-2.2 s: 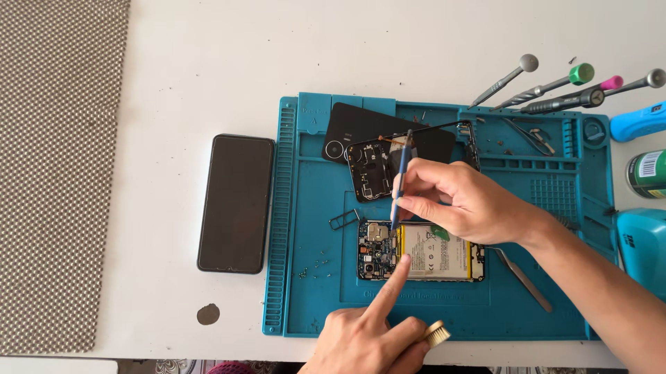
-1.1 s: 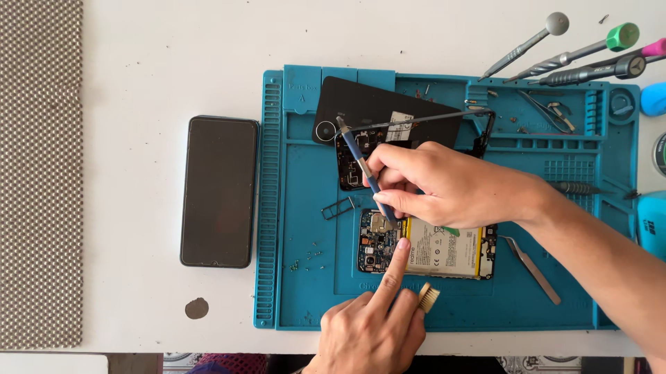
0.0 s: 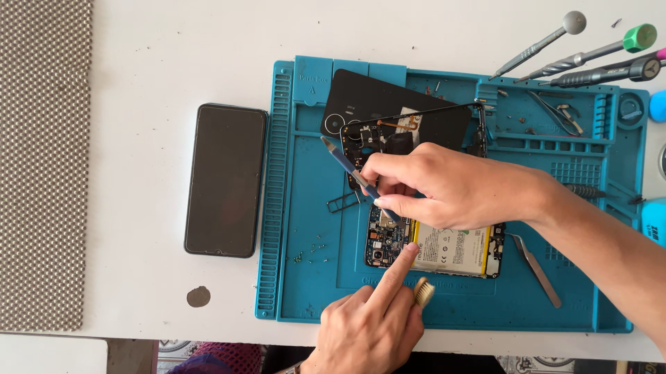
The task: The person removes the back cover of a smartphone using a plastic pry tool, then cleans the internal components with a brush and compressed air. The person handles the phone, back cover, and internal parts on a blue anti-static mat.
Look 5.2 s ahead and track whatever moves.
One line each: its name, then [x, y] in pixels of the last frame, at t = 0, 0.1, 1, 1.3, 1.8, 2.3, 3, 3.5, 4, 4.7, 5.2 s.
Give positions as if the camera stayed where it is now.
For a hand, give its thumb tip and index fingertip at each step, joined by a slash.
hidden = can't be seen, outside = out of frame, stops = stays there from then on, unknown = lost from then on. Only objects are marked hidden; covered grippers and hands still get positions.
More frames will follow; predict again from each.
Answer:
blue double-ended pry tool: [360, 180] [360, 181] [354, 182] [387, 199] [532, 314] [556, 286] [388, 194] [364, 203] [379, 200] [385, 227] [378, 208]
wooden toothbrush: [418, 299] [418, 299] [416, 300] [422, 314] [408, 314] [379, 320] [458, 304] [455, 294] [451, 296] [453, 313] [449, 312]
left hand: [411, 310]/[394, 308] [411, 309]/[394, 309] [412, 306]/[399, 304] [411, 321]/[395, 317] [403, 317]/[393, 310] [391, 314]/[388, 309] [455, 306]/[430, 309] [448, 296]/[421, 306] [441, 299]/[416, 311] [433, 307]/[416, 324] [427, 305]/[414, 325]
right hand: [377, 206]/[370, 198] [378, 206]/[372, 199] [375, 209]/[374, 196] [396, 221]/[399, 213] [483, 287]/[501, 273] [489, 279]/[493, 261] [400, 218]/[394, 215] [392, 217]/[382, 209] [394, 218]/[390, 215] [404, 237]/[394, 235] [394, 232]/[392, 228]

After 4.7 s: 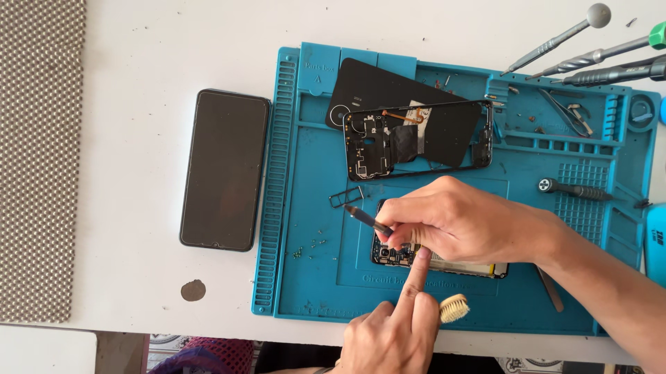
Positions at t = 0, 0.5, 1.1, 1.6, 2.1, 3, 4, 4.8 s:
blue double-ended pry tool: [379, 226] [372, 206] [491, 241] [584, 269] [535, 256] [524, 268] outside [605, 281]
wooden toothbrush: [444, 315] [441, 314] [437, 321] [375, 271] [368, 261] [346, 281] [434, 315] [469, 304]
curved metal tweezers: [548, 285] [548, 285] [562, 273] [567, 269] [572, 259] [582, 244] stops
triangular metal opening pick: [497, 207] [497, 207] [497, 207] [497, 207] [490, 206] [498, 189] [488, 189] [488, 189]
left hand: [424, 308]/[406, 325] [419, 306]/[404, 326] [422, 317]/[405, 327] [416, 292]/[378, 279] [404, 283]/[371, 255] [398, 296]/[362, 232] [460, 326]/[431, 285] [470, 319]/[455, 245]
right hand: [397, 237]/[387, 235] [388, 231]/[386, 227] [479, 228]/[478, 220] [547, 282]/[585, 259] [524, 261]/[526, 222] [468, 295]/[515, 234] [619, 267]/[588, 260] [551, 247]/[549, 239]

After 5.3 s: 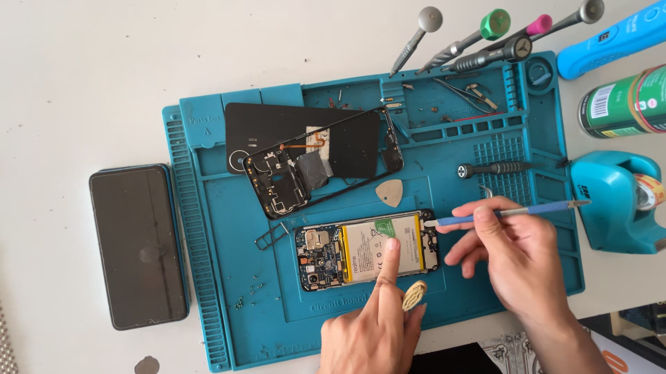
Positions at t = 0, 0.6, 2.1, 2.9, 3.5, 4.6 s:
blue double-ended pry tool: [505, 213] [485, 211] [438, 214] [438, 214] [438, 214] [559, 272]
wooden toothbrush: [410, 303] [380, 319] [474, 264] [509, 243] [343, 355] [365, 320]
left hand: [414, 315]/[393, 304] [382, 317]/[396, 309] [440, 277]/[416, 226] [421, 272]/[397, 231] [381, 328]/[379, 336] [376, 321]/[373, 312]
right hand: [483, 207]/[459, 216] [464, 232]/[484, 252] [476, 282]/[467, 246] [511, 257]/[516, 231] [450, 272]/[450, 261] [523, 263]/[539, 254]

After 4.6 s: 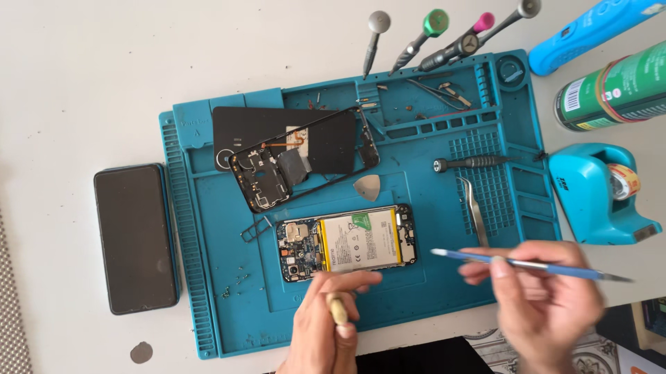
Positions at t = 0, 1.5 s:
blue double-ended pry tool: [529, 265] [487, 233]
wooden toothbrush: [338, 312] [389, 301]
left hand: [347, 312]/[349, 305] [383, 309]/[383, 292]
right hand: [497, 257]/[512, 248] [483, 237]/[485, 225]

